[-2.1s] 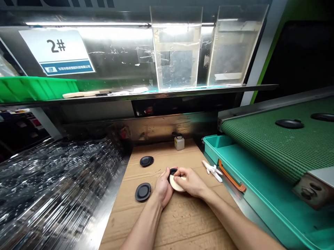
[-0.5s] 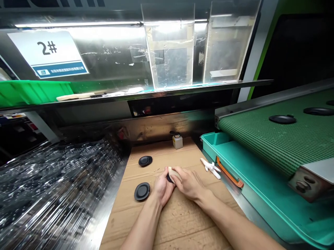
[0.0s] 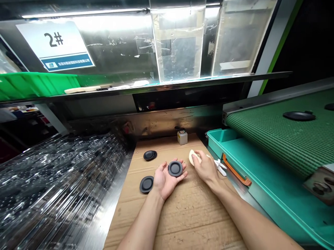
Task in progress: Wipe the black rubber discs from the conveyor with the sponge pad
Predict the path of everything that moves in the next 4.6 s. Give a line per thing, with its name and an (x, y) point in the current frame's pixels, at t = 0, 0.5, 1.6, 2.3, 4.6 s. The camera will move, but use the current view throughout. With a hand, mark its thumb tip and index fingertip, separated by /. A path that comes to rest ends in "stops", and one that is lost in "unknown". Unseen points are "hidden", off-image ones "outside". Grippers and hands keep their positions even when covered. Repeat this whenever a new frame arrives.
black rubber disc: (175, 169) (170, 168) (182, 179) (177, 169) hidden
cream half-round sponge pad: (193, 158) (191, 164) hidden (197, 171) (197, 171)
left hand: (169, 162)/(176, 159) (164, 160)/(175, 161) (172, 162)/(188, 174) (191, 174)/(170, 152) (194, 188)/(192, 174)
right hand: (194, 156)/(194, 153) (192, 160)/(192, 158) (184, 170)/(177, 171) (193, 165)/(193, 163) outside

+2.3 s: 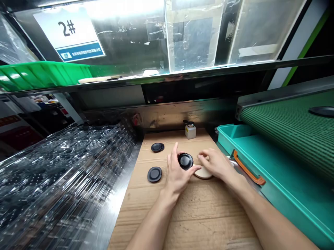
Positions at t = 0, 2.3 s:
left hand: (199, 167)/(178, 143) (201, 181)/(199, 167)
right hand: (201, 159)/(201, 157) outside

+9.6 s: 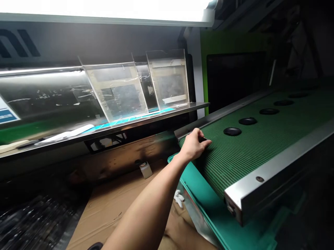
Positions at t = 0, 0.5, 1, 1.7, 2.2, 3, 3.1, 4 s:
black rubber disc: (202, 140) (127, 228) (128, 227) (130, 225) (132, 224) (133, 220) (133, 220) (136, 218)
cream half-round sponge pad: hidden (146, 206) (134, 213) (136, 220) (137, 213) (147, 205) (139, 221) (135, 232)
left hand: (214, 141)/(204, 137) (118, 216)/(125, 215) (125, 214)/(132, 211) (126, 217)/(137, 211) (126, 216)/(137, 208) (129, 212)/(135, 208) (129, 212)/(136, 207) (131, 213)/(139, 208)
right hand: (149, 217)/(144, 202) (143, 212)/(145, 198) (130, 227)/(131, 211) (132, 233)/(135, 215) (133, 230)/(137, 213) (143, 211)/(147, 196) (138, 216)/(138, 208) (138, 225)/(134, 222)

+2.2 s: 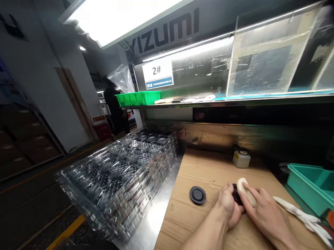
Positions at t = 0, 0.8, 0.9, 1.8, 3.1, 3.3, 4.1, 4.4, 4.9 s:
black rubber disc: (237, 195) (242, 193) (242, 193) (250, 195) (246, 195) (246, 194) (246, 197) (248, 196) (249, 197)
cream half-round sponge pad: (245, 190) (265, 192) (261, 201) (258, 208) (253, 188) (264, 193) (265, 188) (267, 191) (271, 192)
left hand: (231, 185)/(245, 186) (236, 183)/(244, 185) (237, 183)/(245, 184) (245, 186)/(252, 188) (242, 186)/(249, 187) (239, 184)/(247, 185) (241, 186)/(247, 187) (241, 184)/(248, 186) (243, 185)/(249, 186)
right hand: (241, 202)/(241, 190) (260, 195)/(260, 183) (260, 196)/(253, 188) (262, 205)/(251, 197) (254, 190)/(252, 190) (263, 191)/(259, 186) (268, 188)/(264, 181) (271, 191)/(264, 183) (276, 190)/(269, 182)

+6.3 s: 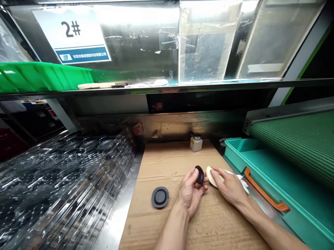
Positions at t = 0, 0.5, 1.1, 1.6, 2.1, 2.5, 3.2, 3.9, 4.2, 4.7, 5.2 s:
black rubber disc: (199, 175) (205, 175) (190, 172) (204, 177) (204, 177) (200, 175) (201, 175) (200, 176) (201, 176) (199, 175) (205, 178)
cream half-round sponge pad: (212, 176) (212, 173) (208, 183) (220, 189) stops
twisted white cloth: (242, 183) (242, 183) (242, 183) (215, 173) (207, 175) (200, 177) (203, 180) (205, 182) (206, 176) (220, 170) (221, 169)
left hand: (197, 170)/(200, 168) (214, 185)/(194, 160) (187, 165)/(186, 160) (198, 170)/(204, 167) (198, 171)/(204, 170) (197, 170)/(202, 170) (196, 171)/(200, 171) (196, 171)/(199, 170) (196, 170)/(200, 169) (193, 170)/(200, 167) (213, 190)/(193, 160)
right hand: (214, 172)/(210, 169) (216, 169)/(212, 167) (215, 173)/(213, 178) (216, 174)/(211, 169) (207, 183)/(201, 177) (205, 183)/(199, 176) (201, 188)/(198, 185) (204, 180)/(203, 180) (208, 177)/(207, 178) (218, 168)/(216, 170) (219, 168)/(213, 165)

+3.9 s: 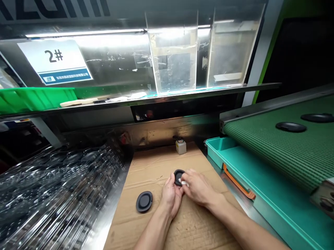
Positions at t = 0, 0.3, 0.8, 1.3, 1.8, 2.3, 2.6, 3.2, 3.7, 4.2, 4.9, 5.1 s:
black rubber disc: (180, 177) (180, 176) (177, 176) (181, 177) (182, 178) (178, 176) (186, 182) (175, 179) (175, 176) (176, 177) (182, 182) (186, 184)
twisted white cloth: (184, 182) (185, 176) (197, 169) (194, 168) (188, 184) (186, 179) (185, 175) (203, 168) (201, 172) stops
left hand: (175, 172)/(178, 171) (175, 172)/(179, 171) (172, 172)/(179, 168) (187, 188)/(170, 163) (190, 188)/(175, 164) (186, 183)/(169, 164) (194, 190)/(177, 165) (171, 172)/(174, 180) (172, 174)/(174, 176) (178, 179)/(172, 177) (179, 183)/(177, 183) (178, 188)/(183, 189)
right hand: (183, 180)/(182, 180) (186, 177)/(186, 178) (196, 168)/(195, 169) (193, 167)/(189, 165) (185, 181)/(182, 181) (189, 181)/(185, 182) (189, 175)/(185, 175) (202, 167)/(202, 170) (202, 172)/(200, 172) stops

